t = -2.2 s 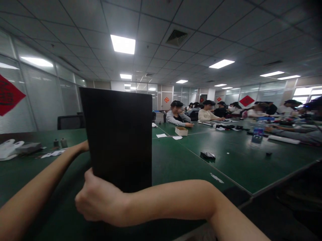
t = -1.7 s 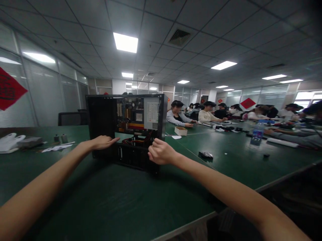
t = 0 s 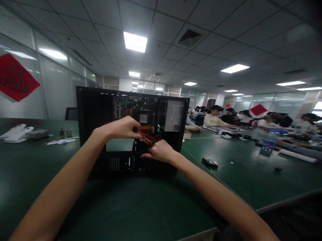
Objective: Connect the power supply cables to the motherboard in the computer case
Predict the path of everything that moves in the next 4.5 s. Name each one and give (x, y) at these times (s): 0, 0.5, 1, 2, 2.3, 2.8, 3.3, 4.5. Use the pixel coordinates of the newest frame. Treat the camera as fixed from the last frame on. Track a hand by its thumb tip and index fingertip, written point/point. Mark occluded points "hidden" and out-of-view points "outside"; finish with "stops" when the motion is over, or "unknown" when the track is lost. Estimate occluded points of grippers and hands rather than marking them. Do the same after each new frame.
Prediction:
left hand: (142, 138)/(138, 136) (143, 139)/(138, 135) (148, 140)/(149, 128) (132, 152)/(139, 149) (139, 133)/(138, 135) (140, 131)/(139, 131) (140, 134)/(147, 117) (134, 147)/(136, 135)
right hand: (143, 157)/(154, 153) (136, 134)/(140, 133) (141, 134)/(143, 139) (144, 124)/(148, 132) (146, 122)/(148, 128) (145, 121)/(151, 129) (141, 130)/(145, 133) (184, 175)/(169, 168)

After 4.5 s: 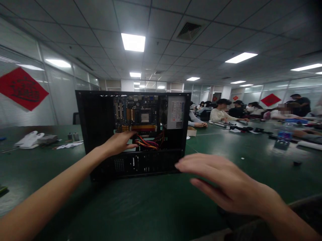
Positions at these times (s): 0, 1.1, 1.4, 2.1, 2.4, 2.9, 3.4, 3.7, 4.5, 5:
left hand: (137, 146)/(138, 134) (142, 134)/(145, 135) (140, 138)/(141, 139) stops
right hand: (188, 173)/(171, 165) (150, 134)/(149, 134) (150, 138)/(150, 138) (149, 139)/(150, 139) (149, 139)/(150, 139) (150, 140)/(150, 140) (150, 140)/(150, 140) (149, 139)/(149, 139) (148, 137)/(148, 137) (149, 137)/(147, 137)

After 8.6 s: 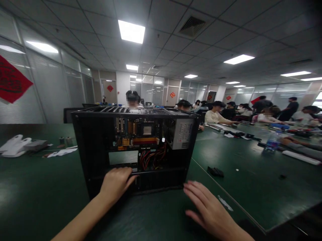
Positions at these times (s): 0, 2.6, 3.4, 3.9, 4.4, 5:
black computer case: (136, 153) (115, 149) (135, 150) (135, 150) (131, 148) (131, 148)
multicolored power cable bundle: (151, 159) (151, 159) (151, 159) (135, 158) (139, 154) (140, 154)
left hand: (135, 174)/(130, 173) (101, 162)/(97, 165) (126, 165)/(117, 161) (132, 154)/(130, 147) (137, 148)/(136, 142) (138, 149)/(141, 146)
right hand: (183, 202)/(178, 185) (137, 179)/(143, 176) (162, 170)/(169, 169) (155, 168)/(157, 164) (141, 143)/(142, 144) (146, 147)/(140, 145)

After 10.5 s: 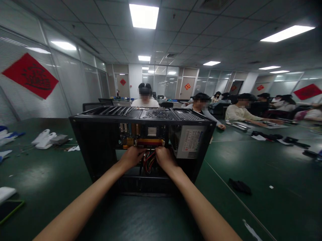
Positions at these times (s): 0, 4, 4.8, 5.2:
black computer case: (143, 153) (126, 151) (141, 150) (136, 156)
multicolored power cable bundle: (149, 160) (142, 174) (142, 174) (160, 157)
left hand: (145, 153)/(149, 151) (117, 152)/(117, 153) (140, 175)/(130, 174) (143, 185)/(136, 182)
right hand: (159, 153)/(156, 155) (144, 205)/(148, 197) (181, 171)/(184, 166) (149, 168)/(152, 166)

